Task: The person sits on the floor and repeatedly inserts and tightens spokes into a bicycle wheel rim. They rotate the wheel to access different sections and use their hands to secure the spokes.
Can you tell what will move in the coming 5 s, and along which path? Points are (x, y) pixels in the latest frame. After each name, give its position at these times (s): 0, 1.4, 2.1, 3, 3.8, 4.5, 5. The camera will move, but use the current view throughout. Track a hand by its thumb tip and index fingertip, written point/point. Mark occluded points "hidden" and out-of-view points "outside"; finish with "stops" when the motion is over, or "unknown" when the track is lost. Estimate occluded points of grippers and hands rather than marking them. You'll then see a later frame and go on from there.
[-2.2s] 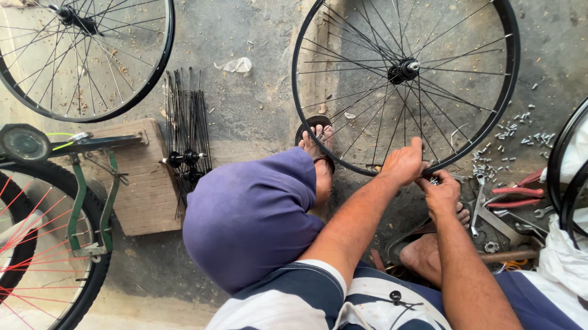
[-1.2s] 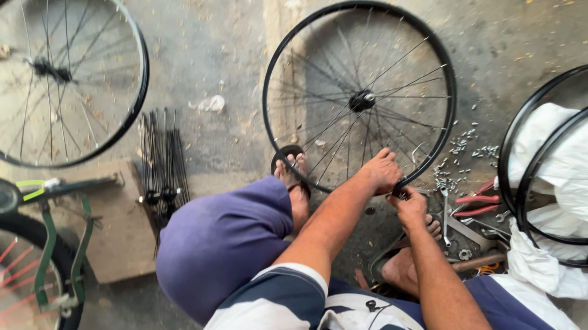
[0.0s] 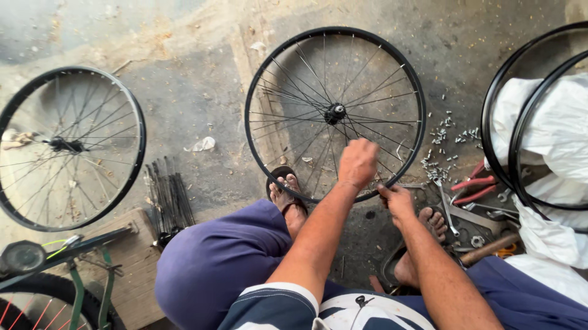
black spoked bicycle wheel: (335, 114) (344, 112) (345, 107) (345, 111) (352, 112) stops
left hand: (374, 157)/(374, 152) (342, 151)/(336, 146) (377, 138)/(377, 140) (378, 182)/(368, 176) (394, 179)/(384, 173) (392, 182)/(387, 176) (396, 182)/(389, 177)
right hand: (377, 183)/(379, 190) (391, 172)/(403, 175) (390, 167)/(400, 174) (392, 179)/(402, 183) (413, 198)/(414, 195) (404, 196)/(407, 194) (402, 196)/(412, 192)

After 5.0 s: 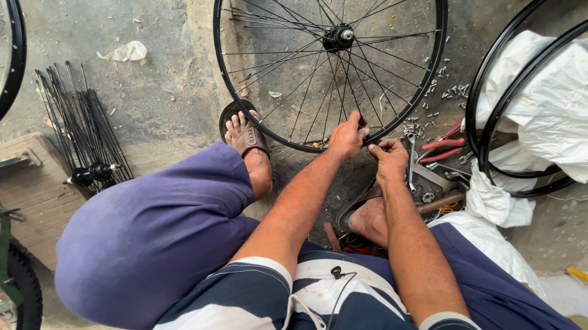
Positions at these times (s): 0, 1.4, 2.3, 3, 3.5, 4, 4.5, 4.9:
black spoked bicycle wheel: (336, 39) (333, 38) (314, 34) (318, 35) (318, 36) (318, 35) (323, 35) (329, 30)
left hand: (368, 130)/(361, 123) (375, 125)/(371, 124) (351, 133)/(345, 131) (353, 130)/(348, 130) (354, 132)/(351, 131) (355, 131)/(350, 131) (345, 112)/(334, 94) (329, 126)/(322, 115)
right hand: (370, 144)/(380, 141) (368, 142)/(376, 139) (353, 144)/(357, 141) (353, 144)/(357, 141) (353, 144)/(357, 141) (354, 144)/(358, 140) (363, 131)/(365, 134) (356, 128)/(362, 131)

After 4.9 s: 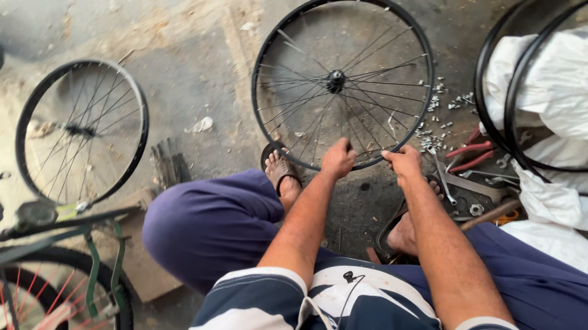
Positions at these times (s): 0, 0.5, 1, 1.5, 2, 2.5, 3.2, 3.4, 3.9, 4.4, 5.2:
black spoked bicycle wheel: (338, 82) (339, 84) (323, 65) (245, 76) (302, 83) (310, 98) (318, 100) (318, 101) (316, 99) (314, 100) (311, 97)
left hand: (355, 154)/(348, 146) (373, 158)/(364, 151) (337, 119)/(329, 117) (256, 95)/(249, 91) (361, 114)/(351, 117) (373, 147)/(361, 143) (381, 145)/(375, 142) (381, 144)/(376, 143) (381, 143)/(375, 141) (384, 148)/(374, 140) (369, 136)/(368, 133)
right hand: (382, 152)/(388, 154) (396, 148)/(403, 147) (407, 102)/(407, 121) (410, 111)/(410, 127) (406, 143)/(406, 138) (394, 152)/(398, 152) (395, 157)/(400, 152) (392, 157)/(399, 153) (391, 157)/(397, 151) (390, 157)/(395, 153) (384, 156)/(384, 149)

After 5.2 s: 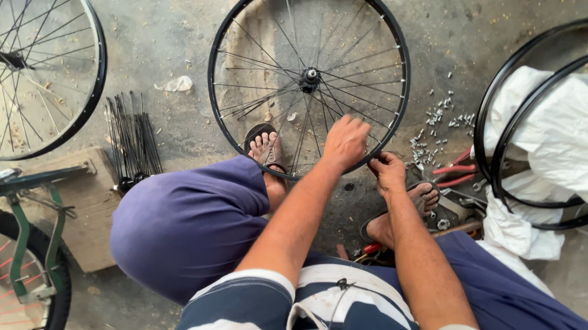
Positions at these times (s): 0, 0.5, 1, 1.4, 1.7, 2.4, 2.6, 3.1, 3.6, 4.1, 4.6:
left hand: (363, 139)/(363, 134) (365, 149)/(362, 149) (368, 148)/(363, 146) (370, 147)/(367, 147) (369, 147)/(365, 146) (371, 146)/(370, 146) (371, 146)/(369, 146) (373, 147)/(372, 146) (369, 137)/(372, 133) (297, 101)/(293, 87) (291, 90)/(292, 86)

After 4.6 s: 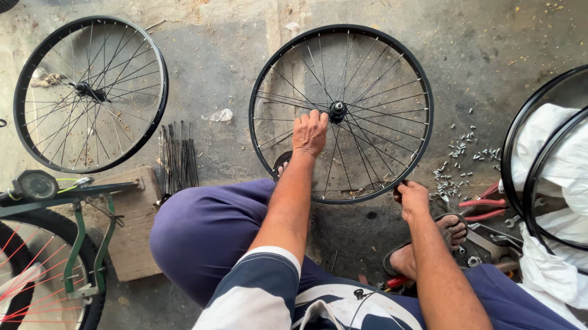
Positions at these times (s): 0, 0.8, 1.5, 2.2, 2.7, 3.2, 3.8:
left hand: (319, 123)/(320, 120) (358, 133)/(355, 137) (358, 165)/(345, 164) (386, 184)/(379, 179) (391, 185)/(383, 180) (389, 186)/(382, 182) (386, 197)/(390, 191)
right hand: (397, 182)/(394, 181) (396, 181)/(392, 180) (395, 180)/(392, 178) (396, 197)/(397, 193) (392, 201)/(397, 197) (392, 201)/(403, 199) (390, 201)/(391, 195)

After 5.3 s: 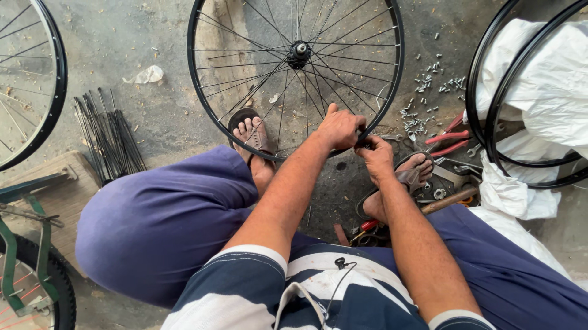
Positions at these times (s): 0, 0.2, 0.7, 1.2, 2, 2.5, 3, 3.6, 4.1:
left hand: (355, 139)/(360, 133) (353, 141)/(360, 133) (350, 137)/(349, 137) (351, 136)/(349, 134) (352, 137)/(350, 136) (351, 137)/(348, 137) (332, 116)/(315, 102) (337, 138)/(327, 136) (352, 124)/(345, 117)
right hand: (356, 151)/(357, 142) (356, 151)/(356, 143) (358, 147)/(356, 142) (360, 143)/(360, 140) (355, 143)/(353, 142) (355, 142)/(353, 142) (353, 140)/(351, 138) (364, 123)/(362, 119) (362, 143)/(363, 138)

